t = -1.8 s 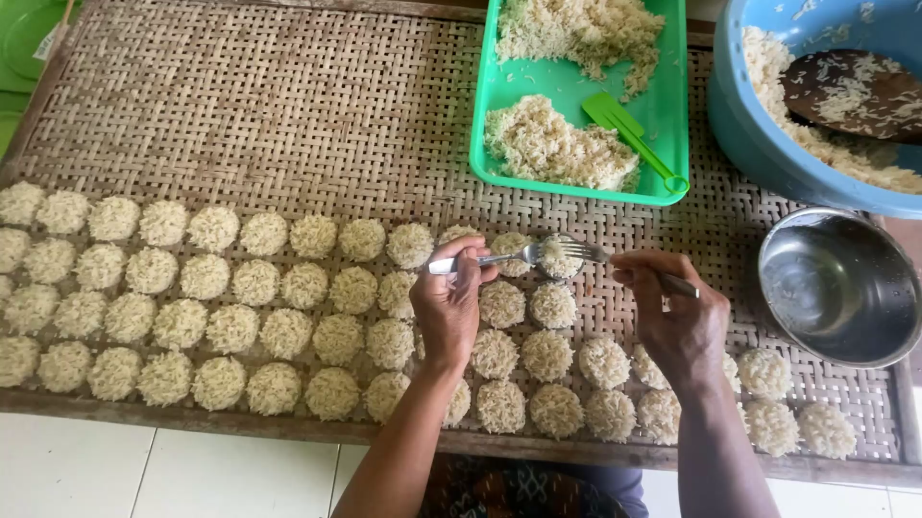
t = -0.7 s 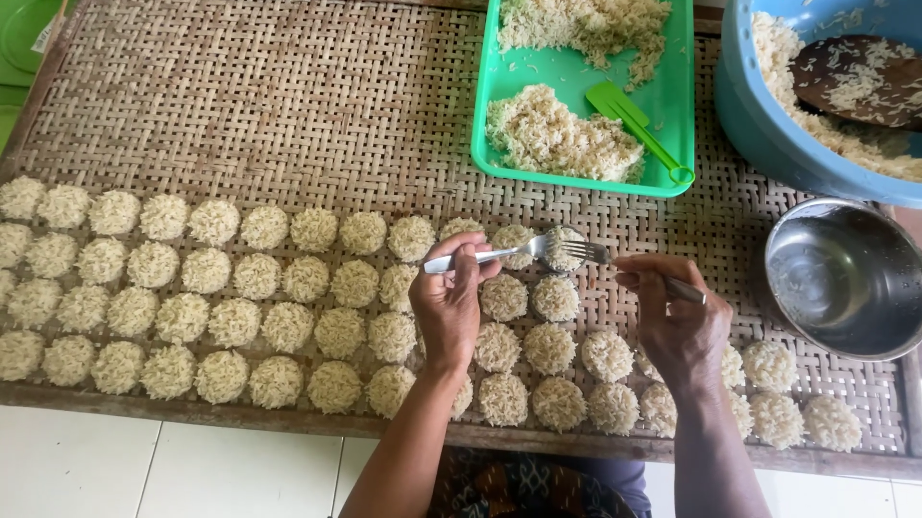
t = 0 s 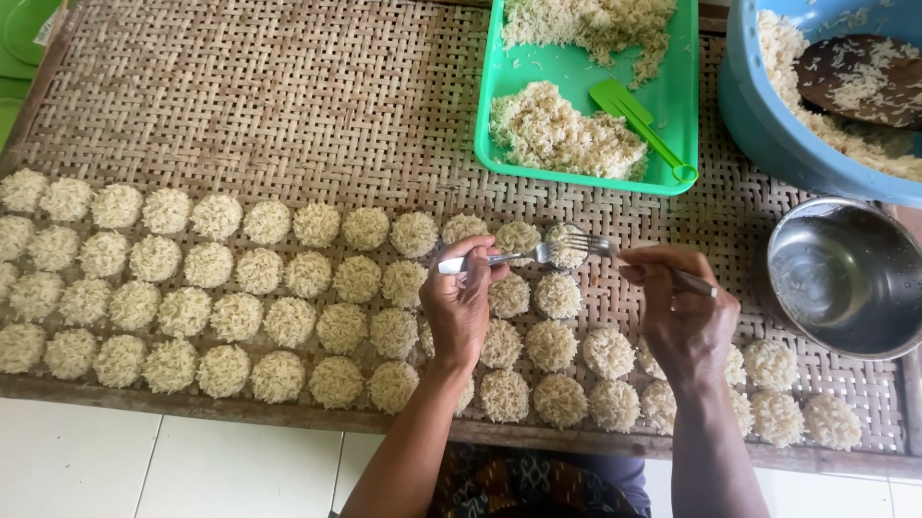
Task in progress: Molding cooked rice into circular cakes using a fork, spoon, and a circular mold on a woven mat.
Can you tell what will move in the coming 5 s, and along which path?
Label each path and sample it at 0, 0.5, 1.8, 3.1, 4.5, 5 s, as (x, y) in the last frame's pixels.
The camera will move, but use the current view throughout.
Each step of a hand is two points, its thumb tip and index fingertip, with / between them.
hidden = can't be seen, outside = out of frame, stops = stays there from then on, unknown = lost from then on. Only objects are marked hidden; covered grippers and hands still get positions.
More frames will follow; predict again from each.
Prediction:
shiny metal fork: (498, 259) (499, 257) (501, 249) (844, 228) (909, 224) (759, 230)
darker metal fork: (641, 263) (628, 266) (643, 263) hidden (882, 154) (713, 177)
left hand: (486, 251)/(490, 237) (485, 249)/(490, 234) (481, 241)/(484, 228) (862, 205)/(866, 212) (918, 189)/outside (754, 190)/(762, 177)
right hand: (657, 257)/(634, 256) (642, 262)/(624, 260) (661, 257)/(639, 258) (839, 280)/(834, 248) (916, 296)/(895, 261) (872, 296)/(868, 271)

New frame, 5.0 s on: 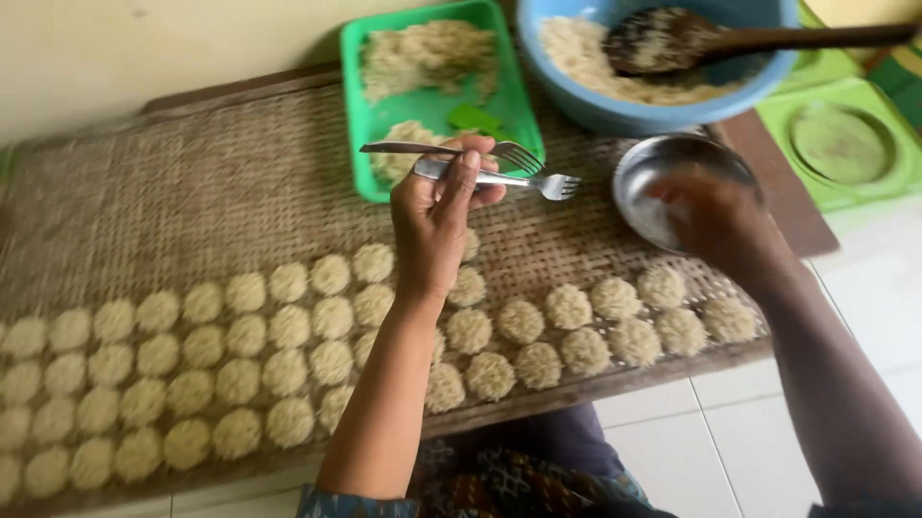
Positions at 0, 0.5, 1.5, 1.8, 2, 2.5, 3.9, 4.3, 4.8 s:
shiny metal fork: (498, 178) (352, 243) (352, 252) (352, 252) (351, 253) (359, 254) (358, 259) (371, 261) (377, 255)
darker metal fork: (449, 151) (319, 232) (328, 240) (329, 240) (328, 239) (336, 241) (334, 248) (344, 249) (348, 244)
metal ring mold: hidden hidden hidden hidden hidden hidden (457, 294) (457, 292) (506, 287)
left hand: (473, 152)/(488, 142) (332, 230)/(349, 219) (336, 243)/(348, 227) (336, 242)/(350, 230) (336, 241)/(349, 229) (342, 242)/(357, 230) (339, 248)/(359, 239) (353, 248)/(371, 238) (359, 242)/(375, 228)
right hand: (675, 213)/(662, 194) (490, 290)/(446, 274) (482, 301)/(431, 286) (486, 303)/(436, 275) (485, 306)/(434, 288) (488, 303)/(428, 288) (496, 298)/(475, 294) (483, 296)/(493, 295) (539, 282)/(527, 286)

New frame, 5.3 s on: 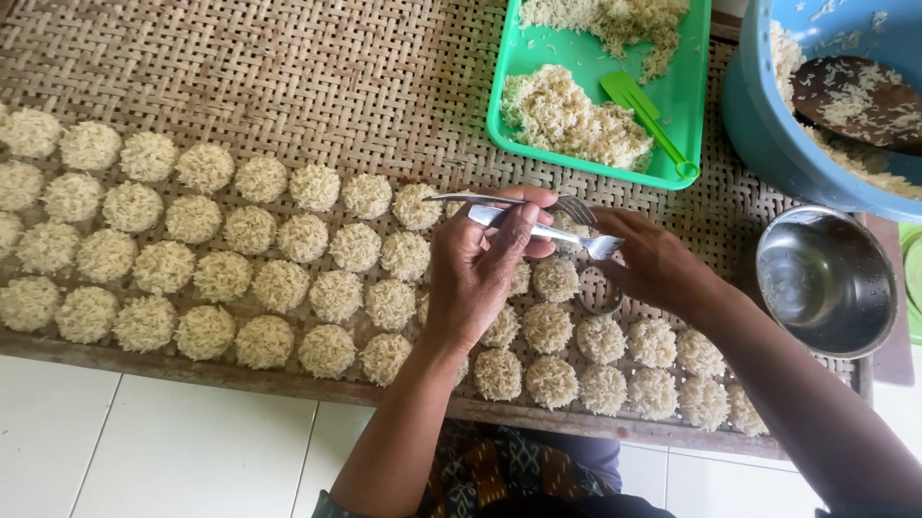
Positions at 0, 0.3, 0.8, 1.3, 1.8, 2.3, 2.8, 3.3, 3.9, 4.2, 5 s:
shiny metal fork: (545, 232) (529, 228) (528, 228) (530, 229) (525, 228) (523, 228) (525, 229) (528, 231) (512, 228) (520, 230) (486, 143)
darker metal fork: (510, 201) (495, 199) (494, 199) (497, 200) (493, 199) (491, 199) (493, 201) (495, 202) (474, 201) (484, 201) (433, 143)
metal ring mold: hidden hidden hidden hidden hidden (563, 234) (610, 250) (608, 246) (605, 241) stops
left hand: (532, 209)/(546, 196) (519, 205)/(532, 196) (515, 209)/(528, 200) (517, 208)/(532, 202) (511, 206)/(526, 198) (511, 207)/(525, 201) (510, 212)/(530, 197) (517, 214)/(532, 208) (496, 212)/(511, 199) (505, 211)/(521, 200) (449, 136)/(453, 115)
right hand: (604, 261)/(588, 232) (583, 259)/(549, 220) (582, 261)/(572, 216) (581, 258)/(572, 220) (575, 263)/(565, 210) (573, 263)/(553, 201) (608, 271)/(604, 227) (610, 268)/(585, 270) (633, 219)/(589, 214) (632, 224)/(607, 204) (664, 154)/(646, 139)

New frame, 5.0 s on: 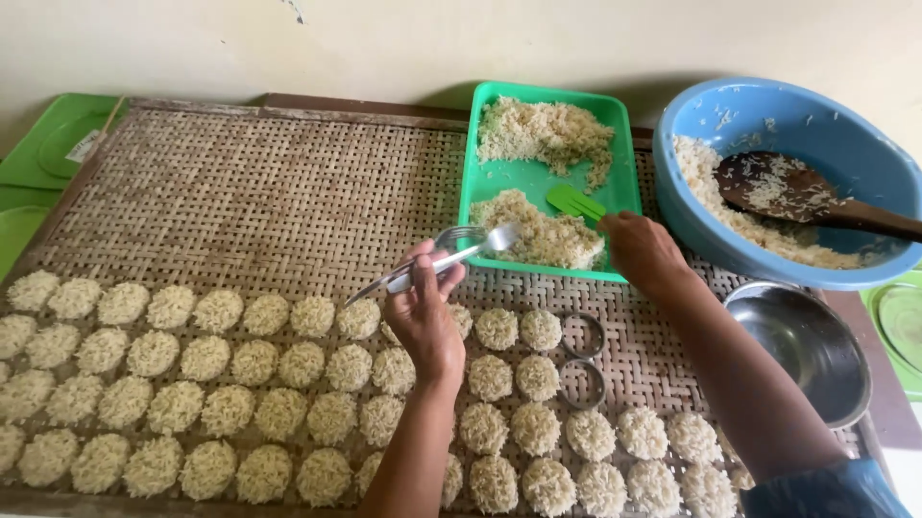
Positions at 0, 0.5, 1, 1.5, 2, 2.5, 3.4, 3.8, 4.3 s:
shiny metal fork: (454, 259) (454, 194) (451, 193) (450, 197) (441, 198) (434, 203) (451, 220) (465, 247) (480, 263)
darker metal fork: (412, 265) (426, 198) (424, 196) (421, 202) (408, 203) (397, 213) (411, 225) (422, 252) (434, 266)
green plastic spatula: (591, 210) (627, 184) (614, 237) (544, 226) (565, 191) (571, 198) (583, 216) stops
clump of cooked rice: hidden hidden hidden hidden hidden hidden (587, 184) (601, 326) (578, 356)
left hand: (423, 258)/(426, 242) (430, 191)/(433, 181) (427, 192)/(428, 181) (423, 198)/(424, 187) (414, 200)/(417, 188) (404, 204)/(405, 191) (420, 218)/(422, 203) (432, 244)/(435, 228) (446, 264)/(450, 247)
right hand: (621, 246)/(603, 236) (659, 198)/(624, 190) (635, 254)/(614, 250) (571, 241)/(569, 236) (583, 197)/(573, 182) (524, 206)/(520, 192) (584, 186)/(585, 178) (599, 296)/(592, 319) (578, 357)/(567, 338)

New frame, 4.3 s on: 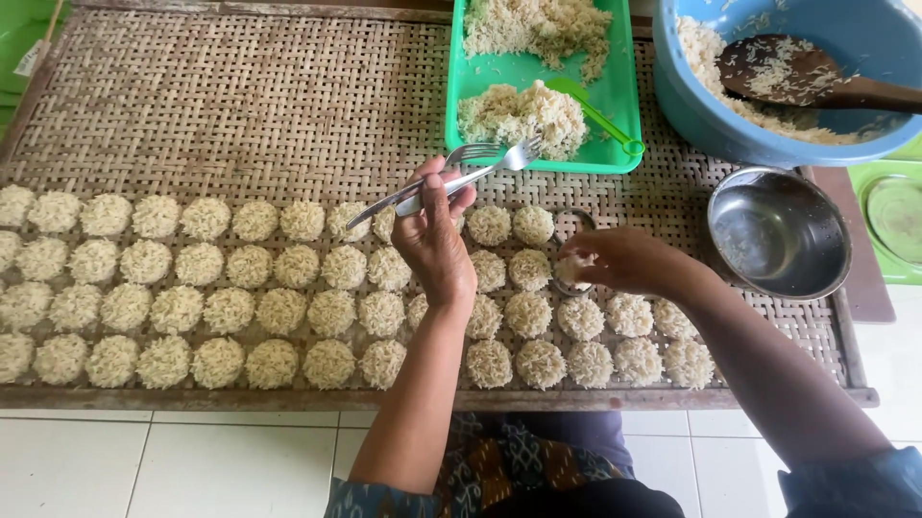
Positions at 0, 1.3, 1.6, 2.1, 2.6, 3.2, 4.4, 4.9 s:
shiny metal fork: (470, 177) (465, 185) (465, 186) (467, 186) (451, 192) (452, 182) (464, 190) (473, 193)
darker metal fork: (421, 183) (417, 192) (416, 193) (417, 192) (407, 197) (412, 187) (422, 194) (429, 196)
clump of cooked rice: hidden hidden hidden hidden hidden hidden (588, 202) (571, 241)
left hand: (432, 180)/(436, 162) (428, 190)/(434, 170) (428, 190)/(434, 170) (429, 190)/(435, 169) (421, 190)/(426, 173) (425, 188)/(434, 170) (437, 195)/(441, 180) (441, 193)/(443, 176)
right hand: (575, 275)/(564, 257) (558, 276)/(552, 258) (556, 270)/(557, 265) (581, 261)/(581, 261) (572, 148)/(563, 131) (559, 110)/(553, 98) (597, 202)/(568, 185) (590, 222)/(568, 216)

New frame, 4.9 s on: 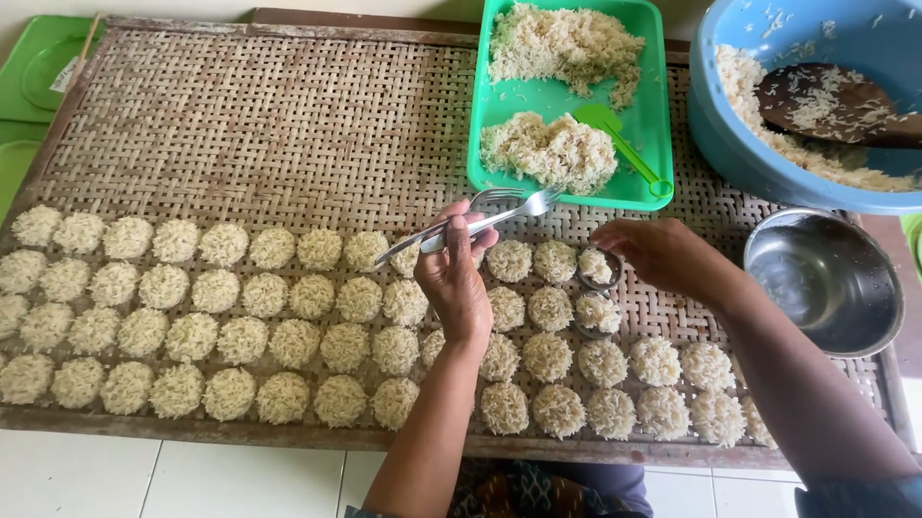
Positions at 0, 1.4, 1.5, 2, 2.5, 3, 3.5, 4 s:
shiny metal fork: (491, 220) (544, 270) (551, 266) (584, 248) (586, 253) (578, 254) (577, 250) (566, 254)
darker metal fork: (447, 223) (772, 305) (753, 300) (682, 280) (678, 289) (689, 284) (699, 286) (682, 279)
clump of cooked rice: (595, 265) (598, 253) (598, 253) (598, 253) (607, 252) (608, 250) (599, 249) (601, 253)
left hand: (459, 220)/(461, 203) (533, 267)/(537, 247) (545, 263)/(552, 245) (570, 243)/(579, 224) (572, 242)/(580, 225) (565, 243)/(574, 226) (568, 240)/(574, 226) (551, 240)/(559, 226)
right hand: (615, 247)/(591, 240) (815, 306)/(799, 292) (776, 307)/(759, 292) (703, 289)/(688, 286) (684, 290)/(672, 288) (712, 287)/(695, 287) (723, 292)/(702, 290) (702, 282)/(687, 282)

